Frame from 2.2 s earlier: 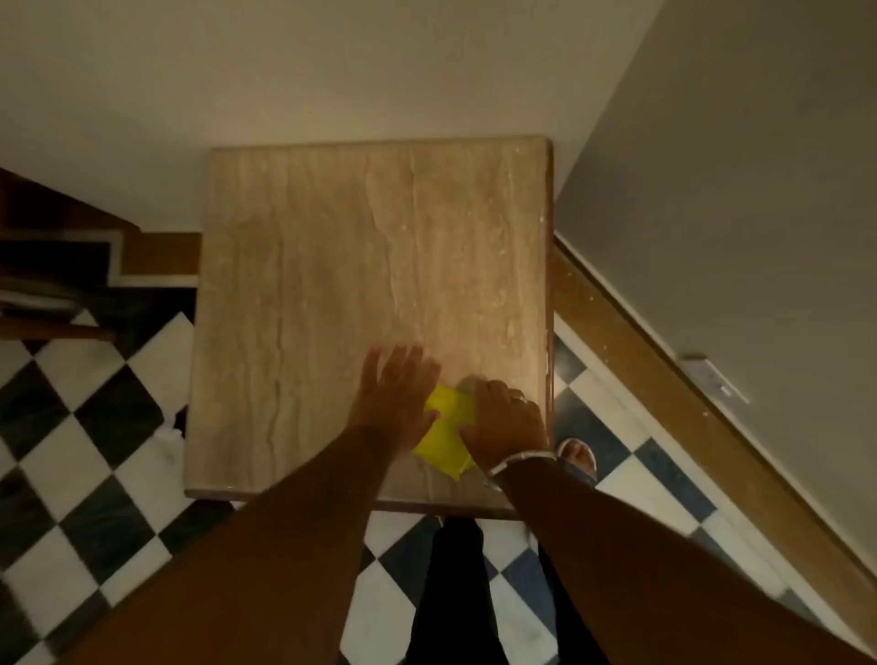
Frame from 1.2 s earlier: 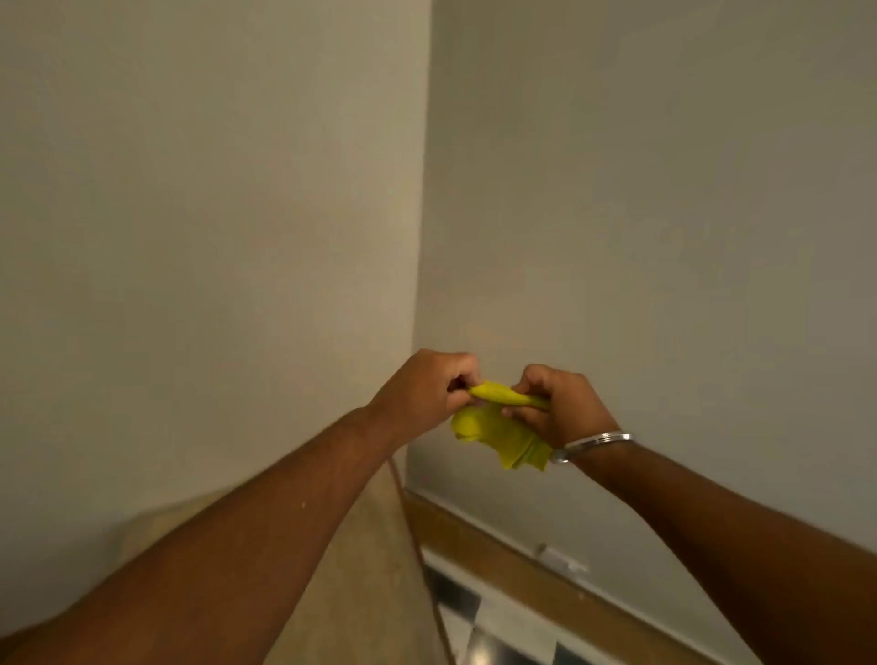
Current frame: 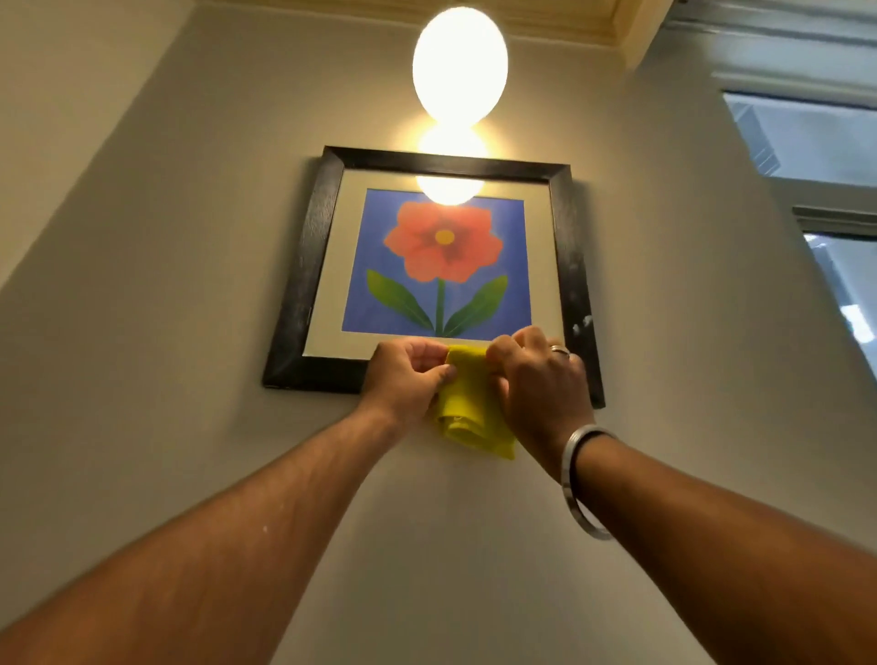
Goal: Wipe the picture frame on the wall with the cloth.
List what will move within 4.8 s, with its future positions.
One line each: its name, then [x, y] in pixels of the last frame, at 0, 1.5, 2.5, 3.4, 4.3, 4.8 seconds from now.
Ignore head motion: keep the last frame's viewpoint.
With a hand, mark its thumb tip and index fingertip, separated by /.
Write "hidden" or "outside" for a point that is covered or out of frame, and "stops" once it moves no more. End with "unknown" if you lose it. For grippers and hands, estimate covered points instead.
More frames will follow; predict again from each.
yellow cloth: [474, 400] [541, 390] [394, 374] [430, 373] [552, 328] [551, 257]
left hand: [459, 368]/[453, 355] [352, 389]/[317, 319] [345, 392]/[318, 319] [342, 394]/[319, 323] [398, 381]/[318, 313] [396, 379]/[319, 314]
right hand: [494, 368]/[499, 361] [495, 405]/[505, 354] [366, 397]/[372, 356] [399, 390]/[409, 346] [559, 342]/[568, 297] [554, 259]/[564, 221]

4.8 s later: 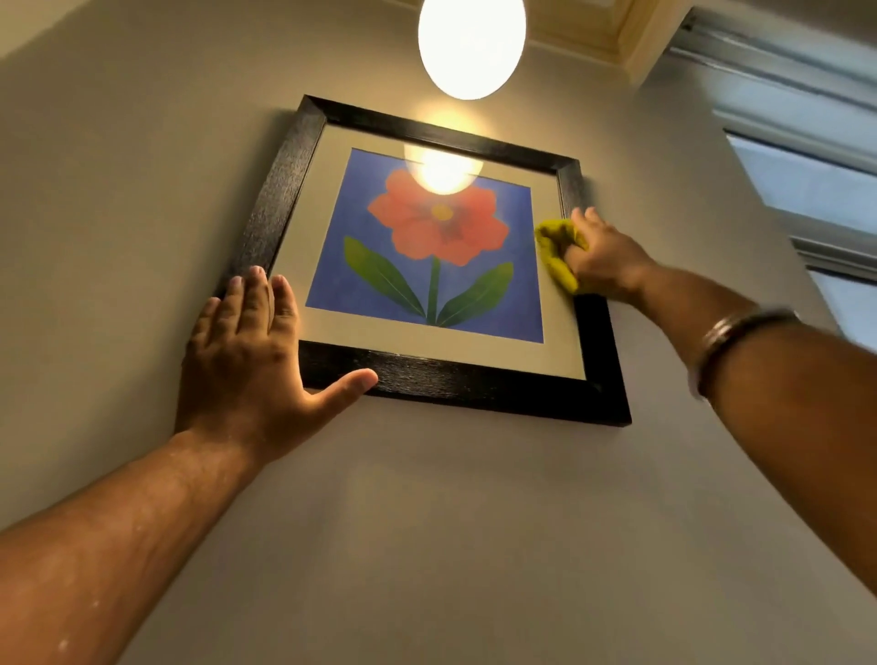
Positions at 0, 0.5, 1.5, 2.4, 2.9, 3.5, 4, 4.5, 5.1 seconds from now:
yellow cloth: [560, 251] [574, 262] [589, 323] [603, 413] [592, 399] [424, 389] [471, 342] [426, 327] [464, 277]
right hand: [567, 252]/[577, 212] [583, 256]/[586, 216] [593, 346]/[590, 300] [614, 451]/[611, 370] [558, 430]/[565, 356] [443, 389]/[443, 337] [449, 342]/[458, 316] [430, 336]/[421, 312] [433, 282]/[442, 277]

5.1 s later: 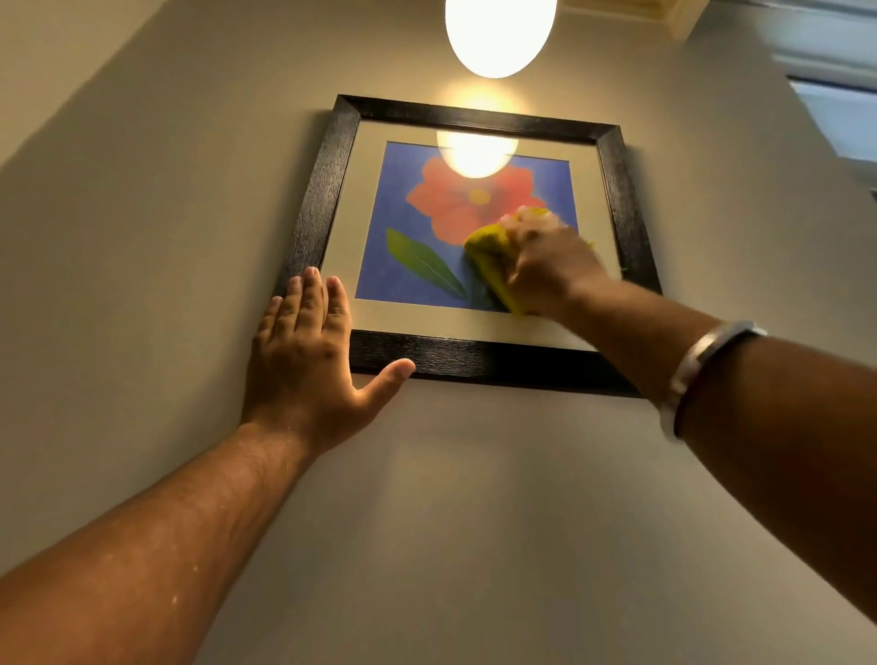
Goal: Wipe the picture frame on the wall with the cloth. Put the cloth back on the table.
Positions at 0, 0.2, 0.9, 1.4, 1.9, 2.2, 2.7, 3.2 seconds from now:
yellow cloth: [504, 259] [492, 342] [619, 340] [614, 277] [598, 187] [616, 336] [558, 452] outside
left hand: [407, 358]/[329, 279] [405, 360]/[328, 279] [406, 362]/[331, 281] [405, 361]/[329, 281] [406, 359]/[330, 278] [407, 359]/[331, 282] [397, 408]/[363, 298] outside
right hand: [474, 266]/[482, 261] [499, 362]/[501, 335] [616, 347]/[627, 293] [624, 316]/[630, 259] [594, 188]/[616, 160] [599, 356]/[625, 303] [573, 483]/[535, 436] outside

